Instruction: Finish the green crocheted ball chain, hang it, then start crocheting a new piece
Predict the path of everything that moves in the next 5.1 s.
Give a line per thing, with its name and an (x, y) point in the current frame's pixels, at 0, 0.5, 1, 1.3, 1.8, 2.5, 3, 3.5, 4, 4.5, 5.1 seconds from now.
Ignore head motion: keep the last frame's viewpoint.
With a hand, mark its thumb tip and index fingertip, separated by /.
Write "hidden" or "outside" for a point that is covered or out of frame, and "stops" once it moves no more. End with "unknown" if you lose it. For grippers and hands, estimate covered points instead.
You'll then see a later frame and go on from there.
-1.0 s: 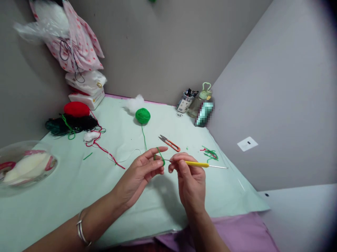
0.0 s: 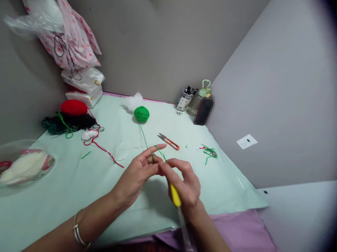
yellow-handled crochet hook: (175, 195) (193, 167) (195, 163) (200, 166) (179, 195) (178, 190) (199, 166) (196, 165) (202, 177) (197, 171) (199, 166)
small green crochet piece: (163, 162) (166, 163) (163, 163) (171, 169) (163, 161) (164, 162) (165, 163) (168, 167) (165, 166) (167, 166) (165, 163)
left hand: (166, 161)/(166, 146) (168, 163)/(169, 150) (165, 160)/(167, 147) (172, 170)/(173, 150) (167, 162)/(166, 147) (167, 161)/(168, 150) (166, 160)/(167, 147) (169, 164)/(171, 151) (167, 163)/(169, 149) (169, 164)/(170, 150) (166, 159)/(167, 149)
right hand: (169, 172)/(160, 165) (174, 161)/(167, 160) (180, 160)/(173, 160) (184, 164)/(176, 164) (170, 174)/(160, 166) (169, 169)/(163, 163) (180, 161)/(175, 161) (181, 161)/(175, 163) (179, 170)/(171, 166) (180, 165)/(173, 165) (183, 161)/(176, 160)

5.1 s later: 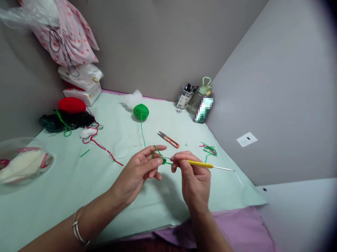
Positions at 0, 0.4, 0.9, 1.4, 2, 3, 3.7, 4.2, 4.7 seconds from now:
yellow-handled crochet hook: (199, 164) (198, 163) (192, 162) (196, 161) (194, 164) (196, 164) (196, 164) (196, 165) (192, 163)
left hand: (166, 157)/(167, 147) (166, 158)/(167, 152) (164, 157)/(165, 155) (161, 154)/(162, 153) (162, 155)/(162, 155) (164, 157)/(163, 157) (165, 157)/(163, 158) (165, 158)/(164, 159) (169, 164)/(166, 161)

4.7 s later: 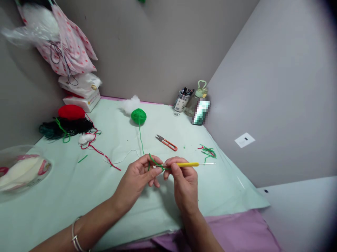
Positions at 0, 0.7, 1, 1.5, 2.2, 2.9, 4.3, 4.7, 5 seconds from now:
yellow-handled crochet hook: (186, 165) (185, 171) (185, 165) (184, 162) (191, 190) (193, 176) (190, 173) (188, 185) (193, 170)
left hand: (164, 167)/(161, 164) (167, 174)/(156, 144) (167, 174)/(155, 143) (164, 166)/(158, 144) (163, 165)/(162, 150) (161, 162)/(163, 152) (165, 169)/(167, 154) (161, 162)/(164, 153) (161, 163)/(163, 155)
right hand: (173, 163)/(167, 164) (167, 166)/(162, 166) (171, 164)/(167, 166) (174, 160)/(169, 162) (170, 174)/(162, 169) (173, 168)/(165, 165) (173, 167)/(166, 167) (169, 172)/(162, 167) (176, 165)/(169, 166)

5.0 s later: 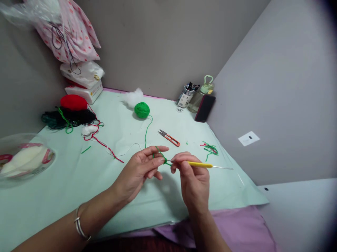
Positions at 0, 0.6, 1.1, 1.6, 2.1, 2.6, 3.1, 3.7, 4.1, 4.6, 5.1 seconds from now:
yellow-handled crochet hook: (200, 165) (197, 162) (200, 162) (203, 165) (202, 179) (187, 196) (195, 184) (204, 172) (200, 170) (201, 161) (199, 171)
left hand: (167, 157)/(169, 149) (169, 160)/(169, 149) (167, 158)/(168, 149) (167, 159)/(167, 148) (166, 159)/(165, 149) (166, 160)/(165, 148) (167, 160)/(167, 148) (166, 159)/(167, 145) (171, 164)/(173, 151) (171, 166)/(175, 153) (171, 162)/(172, 152)
right hand: (181, 160)/(176, 160) (181, 158)/(176, 157) (185, 159)/(178, 159) (186, 161)/(178, 161) (179, 168)/(171, 167) (171, 172)/(162, 169) (172, 167)/(165, 165) (184, 164)/(178, 162) (180, 163)/(175, 163) (191, 158)/(185, 161) (176, 165)/(170, 161)

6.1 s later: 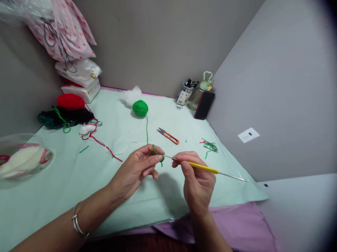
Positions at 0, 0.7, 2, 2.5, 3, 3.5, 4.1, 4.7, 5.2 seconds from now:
yellow-handled crochet hook: (204, 168) (197, 185) (173, 192) (202, 160) (176, 190) (199, 163) (207, 169) (193, 193) (207, 170)
left hand: (165, 155)/(163, 154) (168, 158)/(164, 153) (168, 160)/(165, 140) (166, 159)/(169, 146) (168, 157)/(169, 146) (170, 163)/(171, 148) (166, 160)/(168, 149) (168, 162)/(167, 146) (166, 158)/(168, 146)
right hand: (182, 159)/(176, 159) (174, 167)/(167, 163) (166, 167)/(160, 160) (187, 158)/(182, 158) (170, 165)/(162, 161) (179, 159)/(173, 157) (186, 163)/(177, 162) (173, 172)/(165, 167) (187, 163)/(180, 162)

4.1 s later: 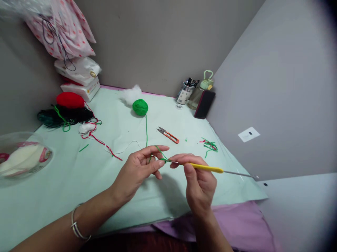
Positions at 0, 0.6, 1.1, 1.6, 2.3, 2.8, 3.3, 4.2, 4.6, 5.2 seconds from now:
yellow-handled crochet hook: (207, 168) (192, 192) (207, 170) (177, 191) (198, 162) (205, 163) (183, 194) (180, 189) (195, 163) (204, 162)
right hand: (186, 162)/(177, 162) (172, 172)/(165, 166) (187, 162)/(180, 161) (169, 167)/(162, 161) (180, 157)/(173, 156) (187, 159)/(177, 159) (169, 170)/(160, 165) (170, 167)/(162, 161) (181, 159)/(174, 158) (185, 160)/(177, 160)

